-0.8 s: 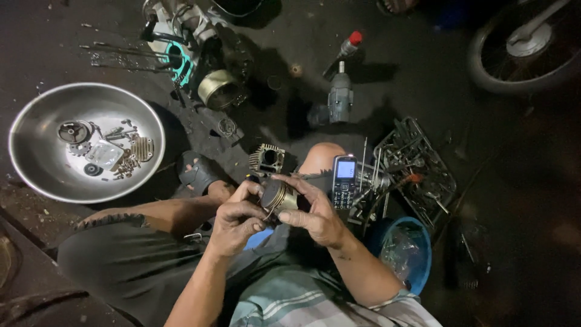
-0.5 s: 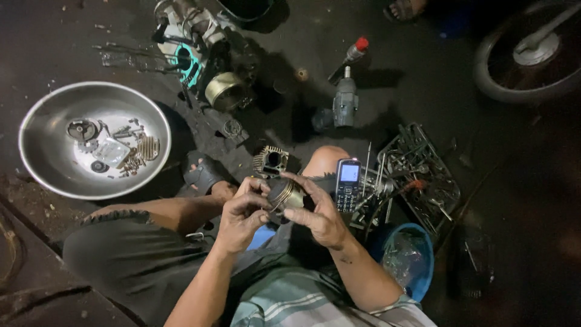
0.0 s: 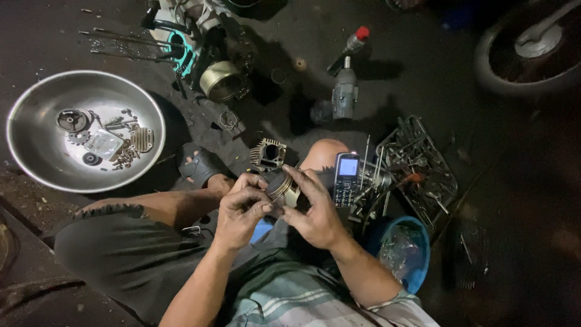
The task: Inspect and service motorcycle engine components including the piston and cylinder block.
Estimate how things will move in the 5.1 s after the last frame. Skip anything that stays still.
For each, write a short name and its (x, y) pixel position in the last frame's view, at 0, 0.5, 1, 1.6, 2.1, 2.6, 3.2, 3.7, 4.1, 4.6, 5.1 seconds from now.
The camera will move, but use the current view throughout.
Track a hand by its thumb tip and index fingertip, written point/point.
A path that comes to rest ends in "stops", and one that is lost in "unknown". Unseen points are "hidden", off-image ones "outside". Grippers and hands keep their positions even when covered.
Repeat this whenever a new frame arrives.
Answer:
metal piston with rings: (282, 190) (287, 200) (288, 197) (288, 207) (284, 203) (282, 208) (282, 207) (279, 200) (285, 206) (280, 200) (281, 200)
left hand: (268, 199)/(270, 206) (274, 213)/(271, 213) (275, 204)/(275, 210) (273, 217)/(271, 222) (275, 215)/(275, 217) (271, 219)/(268, 221) (263, 216)/(263, 220) (269, 208)/(269, 210) (272, 216)/(273, 220) (271, 211)/(270, 213) (273, 211)/(270, 214)
right hand: (276, 210)/(284, 168) (278, 226)/(272, 179) (283, 222)/(280, 176) (283, 231)/(269, 188) (279, 229)/(280, 176) (277, 233)/(271, 183) (279, 235)/(267, 186) (274, 219)/(285, 172) (283, 234)/(270, 188) (277, 225)/(279, 172) (278, 223)/(281, 178)

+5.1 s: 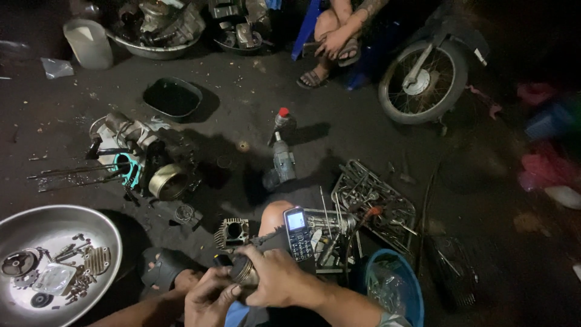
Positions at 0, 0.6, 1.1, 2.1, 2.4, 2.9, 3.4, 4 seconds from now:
left hand: (239, 285)/(237, 290) (240, 288)/(241, 288) (233, 292)/(234, 297) (240, 285)/(239, 291) (232, 295)/(232, 297) (239, 283)/(240, 287) (243, 289)/(242, 293) (224, 275)/(225, 282)
right hand: (243, 295)/(237, 250) (245, 303)/(230, 259) (241, 309)/(221, 260) (241, 294)/(238, 248) (246, 305)/(227, 250) (246, 290)/(241, 250) (247, 301)/(228, 258) (234, 292)/(215, 246)

